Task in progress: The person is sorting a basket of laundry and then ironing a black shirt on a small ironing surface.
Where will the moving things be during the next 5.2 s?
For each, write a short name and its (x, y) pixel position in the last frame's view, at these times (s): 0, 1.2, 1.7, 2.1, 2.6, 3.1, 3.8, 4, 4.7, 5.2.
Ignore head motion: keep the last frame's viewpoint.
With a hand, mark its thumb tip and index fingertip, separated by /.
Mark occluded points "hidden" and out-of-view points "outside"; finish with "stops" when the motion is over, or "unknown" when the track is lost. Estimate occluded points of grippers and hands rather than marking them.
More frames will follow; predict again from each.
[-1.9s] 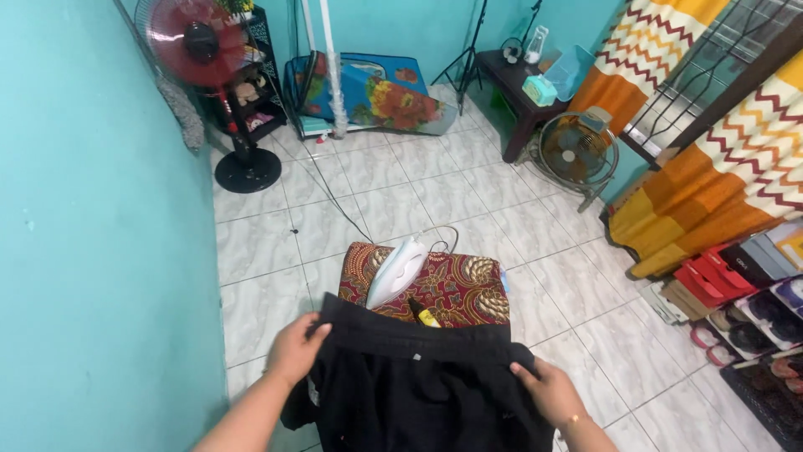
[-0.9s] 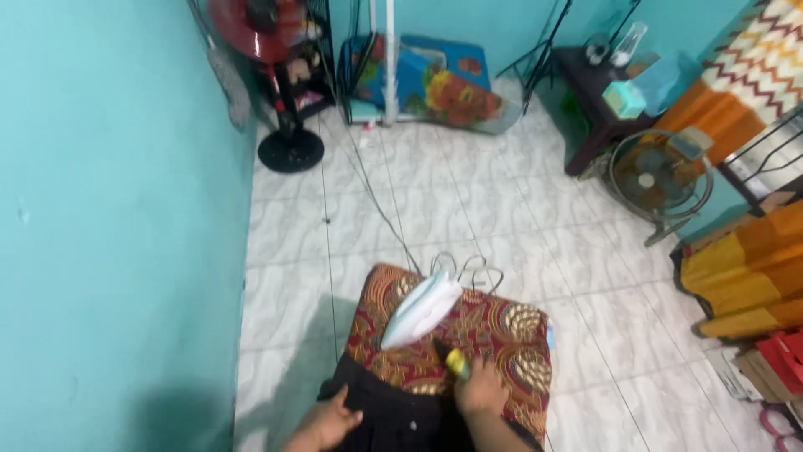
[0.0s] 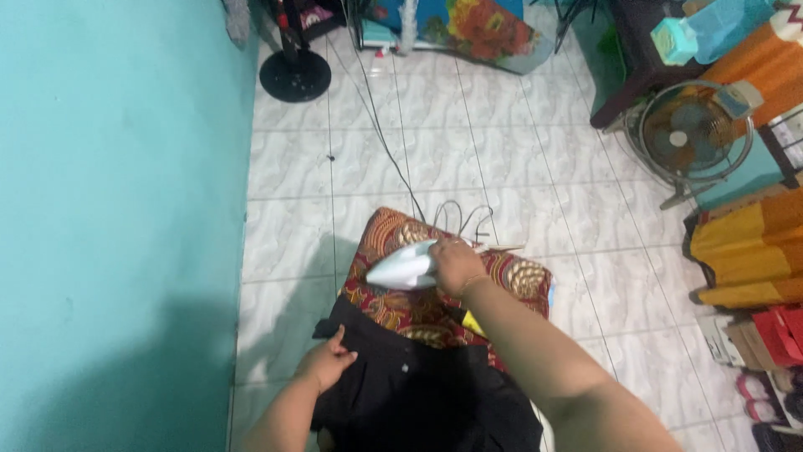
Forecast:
white clothes iron: (408, 267) (394, 343) (372, 332) (439, 353) (454, 375) (411, 363) (417, 362) (403, 351) (383, 345) (401, 367)
left hand: (353, 353)/(342, 323) (343, 383)/(307, 330) (340, 391)/(309, 333) (345, 394)/(325, 334) (342, 395)/(321, 337) (345, 390)/(318, 335) (347, 385)/(323, 333) stops
right hand: (438, 276)/(434, 255) (385, 339)/(407, 326) (360, 328)/(382, 312) (428, 348)/(446, 331) (451, 371)/(466, 349) (408, 339)/(424, 324) (413, 354)/(429, 333) (398, 338)/(416, 321) (383, 329)/(401, 310) (400, 343)/(417, 327)

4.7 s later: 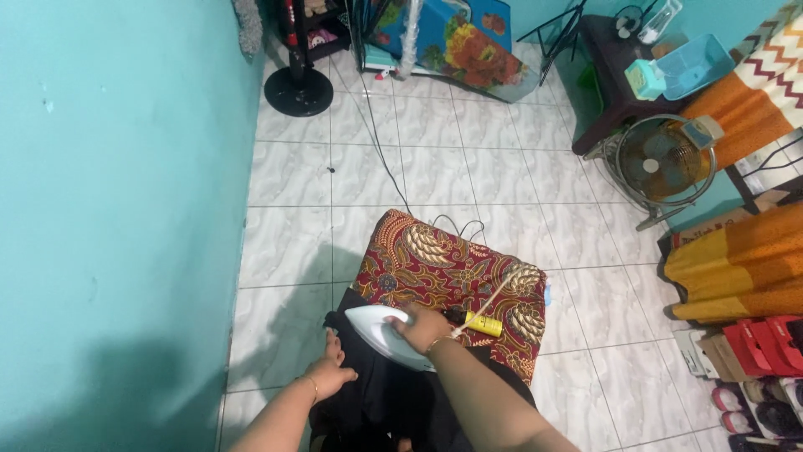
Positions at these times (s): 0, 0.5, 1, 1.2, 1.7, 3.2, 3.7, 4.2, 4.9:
black shirt: (408, 387) (408, 387) (408, 387) (408, 387) (408, 387) (408, 387) (419, 389) (375, 393) outside
white clothes iron: (389, 335) (405, 356) (437, 373) (428, 369) (372, 337) (418, 274) (433, 273) stops
left hand: (353, 377)/(327, 328) (349, 380)/(324, 332) (344, 385)/(321, 332) (342, 385)/(318, 334) (341, 384)/(316, 331) (345, 381)/(317, 332) (369, 375)/(351, 342) (417, 364)/(427, 377) outside
right hand: (389, 320)/(404, 305) (404, 334)/(419, 322) (435, 361)/(452, 348) (426, 358)/(443, 346) (370, 328)/(388, 317) (419, 281)/(426, 266) (470, 358)/(495, 350) (452, 451)/(443, 420) (424, 378)/(420, 361)

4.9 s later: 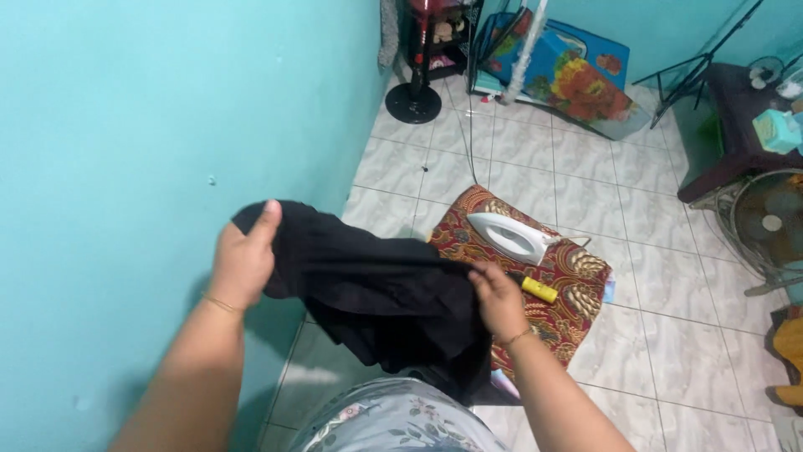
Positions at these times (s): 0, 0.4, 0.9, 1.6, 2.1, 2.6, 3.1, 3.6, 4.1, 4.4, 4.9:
black shirt: (376, 295) (262, 250) (188, 221) (233, 271) (281, 295) (370, 302) (437, 282) (438, 271) (437, 268) (434, 267) (445, 251)
yellow spray bottle with black cap: (534, 288) (534, 288) (534, 288) (534, 288) (534, 288) (534, 288) (534, 288) (534, 288) (513, 267) (522, 274) (549, 298)
left hand: (274, 206)/(295, 216) (166, 171)/(235, 159) (157, 188)/(200, 185) (186, 249)/(246, 257) (242, 245)/(275, 269) (309, 240)/(316, 244) (399, 280)/(376, 275) (392, 288)/(379, 286) (369, 280)/(361, 280) (383, 293)/(357, 284) (463, 326)/(467, 306)
right hand: (468, 281)/(467, 271) (374, 303)/(365, 283) (323, 242)/(305, 231) (246, 262)/(233, 259) (312, 292)/(312, 288) (539, 365)/(571, 342) (506, 317)/(516, 318) (515, 323)/(526, 310) (522, 279)/(521, 262) (515, 296)/(532, 278) (538, 291)/(550, 286)

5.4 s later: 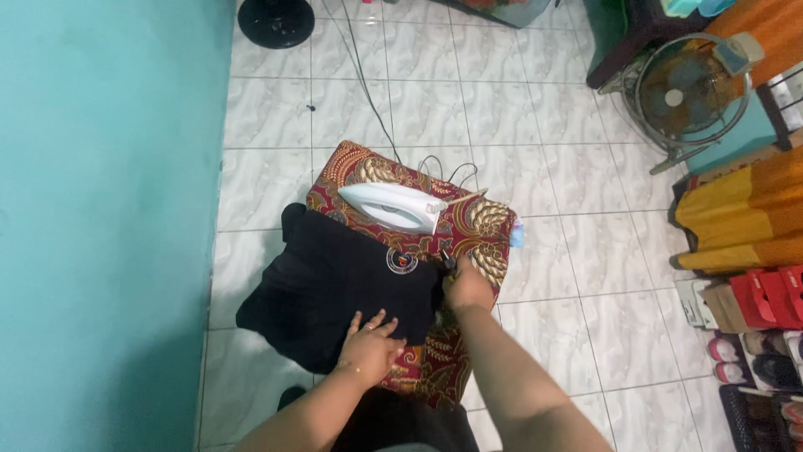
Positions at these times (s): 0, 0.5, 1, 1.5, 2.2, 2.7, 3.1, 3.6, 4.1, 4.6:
white clothes iron: (393, 207) (393, 207) (393, 207) (393, 207) (393, 207) (393, 207) (385, 208) (370, 290) (411, 304) (421, 302)
yellow spray bottle with black cap: (452, 269) (486, 204) (459, 225) (410, 348) (439, 278) (404, 284) (358, 292) (358, 292) (358, 292) (389, 200)
left hand: (403, 346)/(407, 339) (357, 311)/(350, 288) (341, 316)/(320, 282) (286, 309)/(251, 306) (285, 315)/(250, 296) (289, 322)/(249, 298) (319, 324)/(282, 284) (340, 334)/(297, 284) stops
right hand: (446, 278)/(458, 263) (507, 192)/(498, 170) (447, 216)/(465, 180) (398, 327)/(396, 291) (450, 260)/(467, 232) (462, 244)/(480, 221) (379, 221)/(389, 190) (365, 281)/(384, 267) (393, 275)/(418, 271) (410, 199)/(432, 193)

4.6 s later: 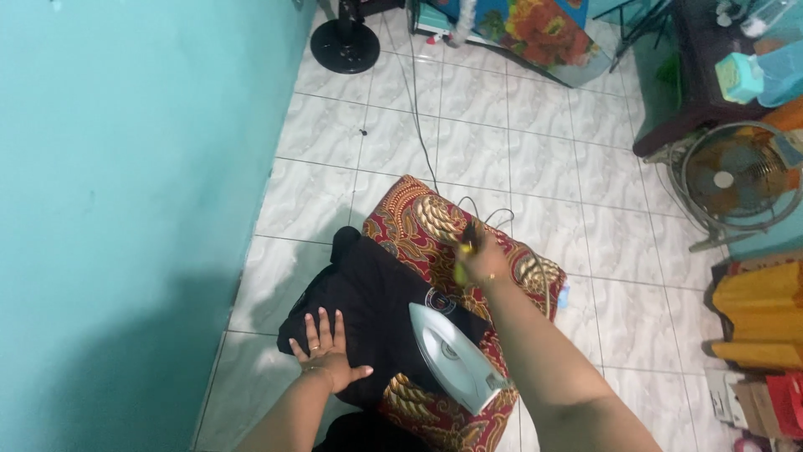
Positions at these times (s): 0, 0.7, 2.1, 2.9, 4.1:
white clothes iron: (454, 358) (454, 358) (439, 308) (426, 300) (443, 353)
yellow spray bottle with black cap: (465, 255) (417, 186) (423, 193) stops
right hand: (459, 249)/(480, 246) (416, 205)/(449, 176) (436, 297)/(458, 298) (422, 290)/(446, 294) (436, 345)/(460, 344)

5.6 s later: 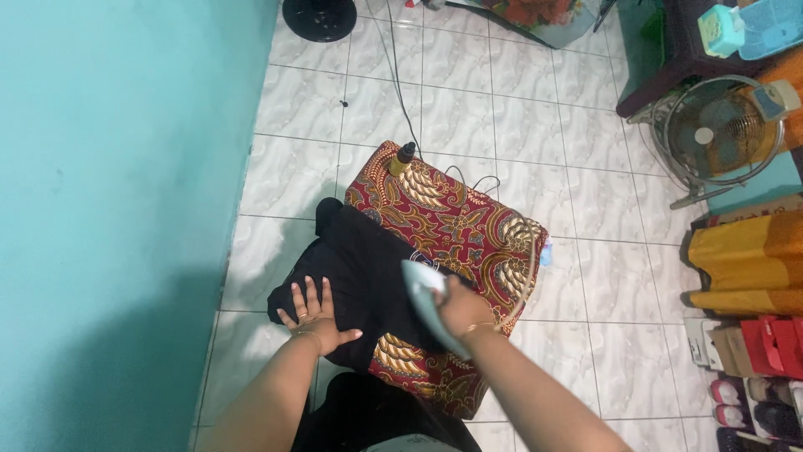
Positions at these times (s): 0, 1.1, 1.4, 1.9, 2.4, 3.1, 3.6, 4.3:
black shirt: (364, 286) (364, 286) (364, 286) (364, 286) (349, 288) (386, 317) (357, 301) (357, 301)
white clothes iron: (433, 305) (422, 264) (412, 305) (421, 295) (421, 310) (605, 414) (397, 305) (402, 290)
left hand: (361, 335)/(323, 280) (362, 333)/(324, 279) (362, 334)/(325, 278) (363, 332)/(325, 276) (341, 311)/(319, 279) (392, 298)/(397, 268) (334, 304)/(348, 268) (336, 280)/(343, 253)
right hand: (435, 287)/(447, 288) (423, 255)/(440, 253) (416, 290)/(429, 284) (421, 283)/(437, 279) (432, 296)/(440, 291) (648, 435)/(627, 425) (405, 284)/(424, 290) (407, 279)/(423, 287)

